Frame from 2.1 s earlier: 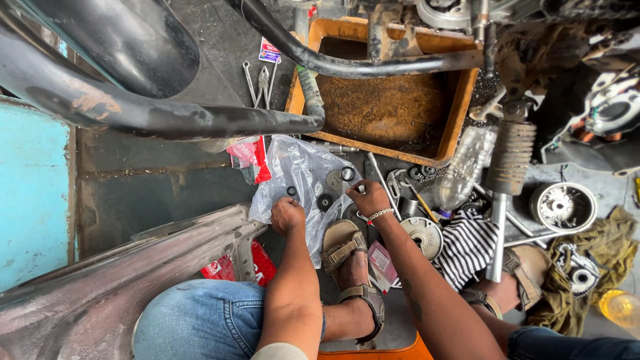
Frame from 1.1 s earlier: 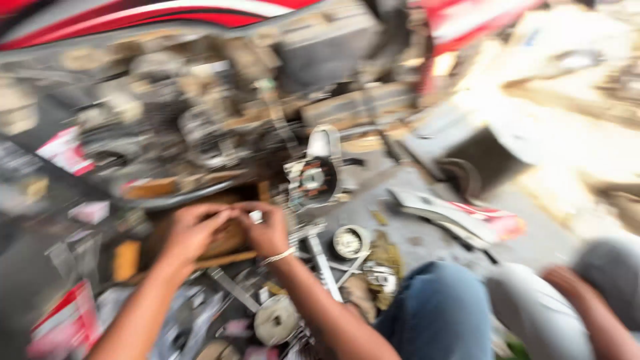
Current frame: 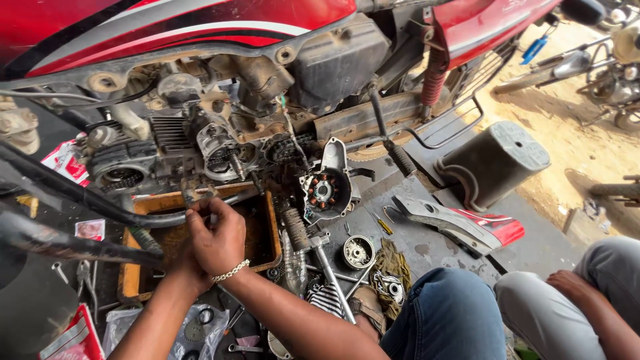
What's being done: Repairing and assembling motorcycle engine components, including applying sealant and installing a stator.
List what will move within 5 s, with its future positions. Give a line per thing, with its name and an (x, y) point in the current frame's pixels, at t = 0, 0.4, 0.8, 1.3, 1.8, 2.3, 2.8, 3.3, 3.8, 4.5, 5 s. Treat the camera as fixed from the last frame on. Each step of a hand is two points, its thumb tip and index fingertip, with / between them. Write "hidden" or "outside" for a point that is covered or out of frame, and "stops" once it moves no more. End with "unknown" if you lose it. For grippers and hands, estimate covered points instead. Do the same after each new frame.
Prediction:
left hand: (218, 235)/(223, 227) (233, 217)/(242, 238) (236, 223)/(237, 236) (236, 224)/(237, 240) (235, 223)/(236, 240) (235, 223)/(236, 240) (233, 222)/(234, 239) (233, 222)/(233, 240) (231, 222)/(231, 238) stops
right hand: (194, 211)/(195, 210) (234, 192)/(233, 191) (252, 163)/(252, 162) (252, 156)/(253, 156) (254, 154)/(254, 156) (255, 154)/(254, 156) (256, 154)/(254, 156) (252, 162)/(254, 152) (244, 163)/(254, 151) (240, 163)/(253, 150) (245, 165)/(254, 152)

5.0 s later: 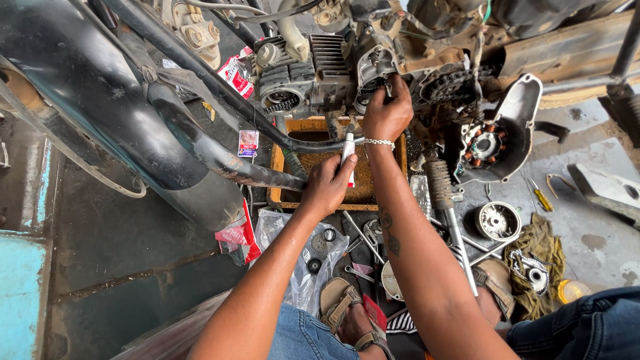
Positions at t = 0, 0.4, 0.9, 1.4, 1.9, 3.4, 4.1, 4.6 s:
white and red sealant tube: (348, 156) (346, 155) (345, 157) (340, 154) (333, 147) (346, 152) (369, 183) (356, 190)
left hand: (354, 156)/(349, 175) (352, 156)/(347, 176) (350, 156)/(347, 174) (343, 153)/(348, 169) (329, 144)/(342, 159) (343, 149)/(361, 158) (376, 186)/(365, 186) (367, 176)/(360, 201)
right hand: (385, 87)/(399, 73) (387, 76)/(394, 73) (404, 85)/(404, 79) (408, 128)/(405, 120) (427, 149)/(406, 142) (365, 183)/(361, 174) (380, 160)/(389, 181) (377, 178)/(371, 176)

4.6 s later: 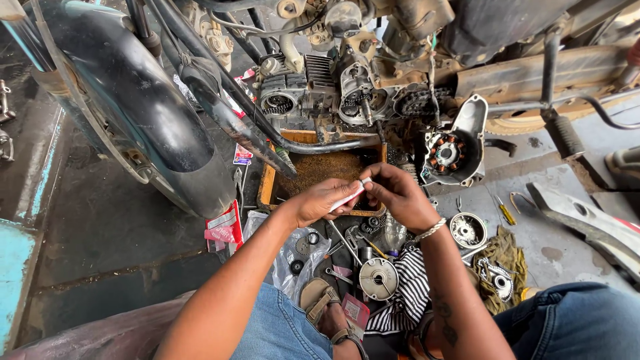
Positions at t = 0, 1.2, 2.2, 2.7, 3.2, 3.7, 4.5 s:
white and red sealant tube: (348, 195) (347, 187) (343, 171) (338, 169) (337, 168) (338, 172) (343, 175)
left hand: (358, 183)/(351, 206) (355, 177)/(358, 192) (339, 154)/(352, 171) (334, 153)/(343, 172) (333, 154)/(347, 157) (337, 159)/(349, 161) (343, 162)/(354, 167)
right hand: (366, 185)/(362, 184) (375, 191)/(365, 174) (349, 192)/(349, 182) (352, 190)/(351, 183) (378, 128)/(376, 133) (380, 92)/(381, 98) (381, 93)/(380, 98)

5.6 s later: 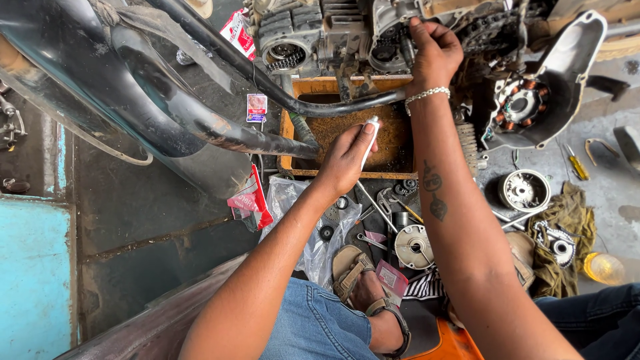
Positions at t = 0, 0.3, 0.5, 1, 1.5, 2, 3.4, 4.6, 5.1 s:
white and red sealant tube: (370, 139) (370, 139) (369, 140) (364, 133) (366, 135) (365, 140) (363, 147) (364, 141) (389, 137)
black and white striped cloth: (426, 285) (426, 285) (426, 285) (426, 285) (426, 285) (426, 285) (426, 285) (426, 285) (433, 248)
left hand: (370, 126)/(382, 128) (369, 126)/(381, 128) (369, 127)/(381, 129) (364, 120)/(377, 122) (376, 132)/(366, 136) (374, 137)/(363, 146) (370, 142)/(364, 152) (371, 136)/(371, 140) (399, 136)/(386, 145)
right hand: (416, 21)/(424, 25) (415, 19)/(422, 23) (409, 20)/(419, 26) (428, 51)/(434, 56) (418, 171)/(416, 162) (407, 144)/(409, 144) (399, 148)/(398, 149) (395, 145)/(399, 142) (441, 237)/(443, 236)

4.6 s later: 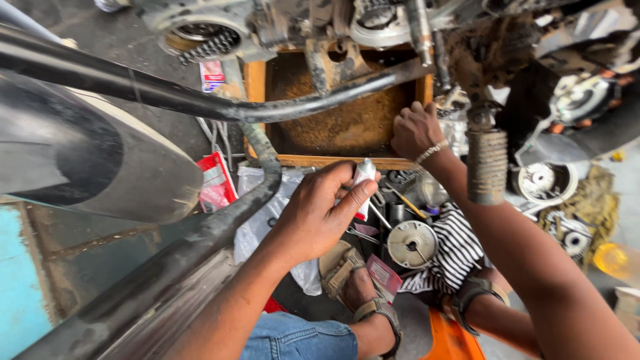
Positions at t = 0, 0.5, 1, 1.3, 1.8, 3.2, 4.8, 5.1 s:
white and red sealant tube: (363, 185) (400, 198) (409, 199) (413, 193) (414, 182) (425, 182) (429, 193) (425, 196)
black and white striped cloth: (452, 250) (436, 258) (435, 260) (440, 256) (437, 266) (441, 289) (438, 274) (463, 347)
left hand: (373, 184)/(372, 179) (415, 207)/(394, 202) (427, 208)/(398, 201) (431, 200)/(399, 198) (429, 187)/(402, 188) (439, 188)/(410, 184) (441, 204)/(409, 197) (439, 208)/(410, 196)
right hand: (399, 136)/(403, 132) (444, 237)/(445, 234) (444, 235)/(444, 224) (448, 217)/(442, 207) (444, 210)/(443, 206) (444, 224)/(446, 228) (437, 258)/(438, 259) (428, 245)/(430, 242)

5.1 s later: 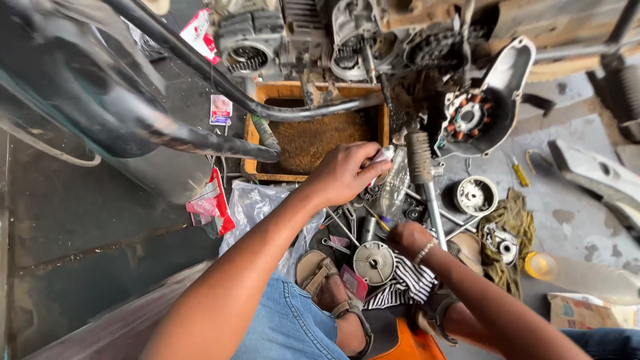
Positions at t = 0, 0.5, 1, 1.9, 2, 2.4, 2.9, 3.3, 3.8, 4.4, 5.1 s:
white and red sealant tube: (381, 160) (378, 167) (384, 168) (358, 144) (348, 140) (387, 163) (392, 165) (390, 163) (387, 163) (384, 163) (345, 122)
small metal bolt: hidden (402, 150) (398, 156) (403, 156) (404, 156) (406, 156) (407, 159) (404, 158) (402, 158) (399, 158) (367, 119)
left hand: (390, 164)/(372, 164) (387, 177)/(372, 173) (393, 175)/(378, 173) (383, 150)/(379, 155) (377, 148)/(370, 154) (396, 171)/(381, 171) (399, 172)/(384, 168) (398, 171)/(383, 170) (395, 168)/(384, 168) (392, 168)/(378, 168) (355, 128)/(346, 132)
right hand: (392, 243)/(394, 241) (408, 152)/(405, 148) (407, 153)/(402, 154) (400, 187)/(391, 152) (410, 184)/(398, 162) (415, 161)/(411, 152) (412, 159)/(407, 153) (411, 160)/(405, 153) (407, 163)/(403, 155) (402, 164)/(397, 153) (379, 126)/(378, 124)

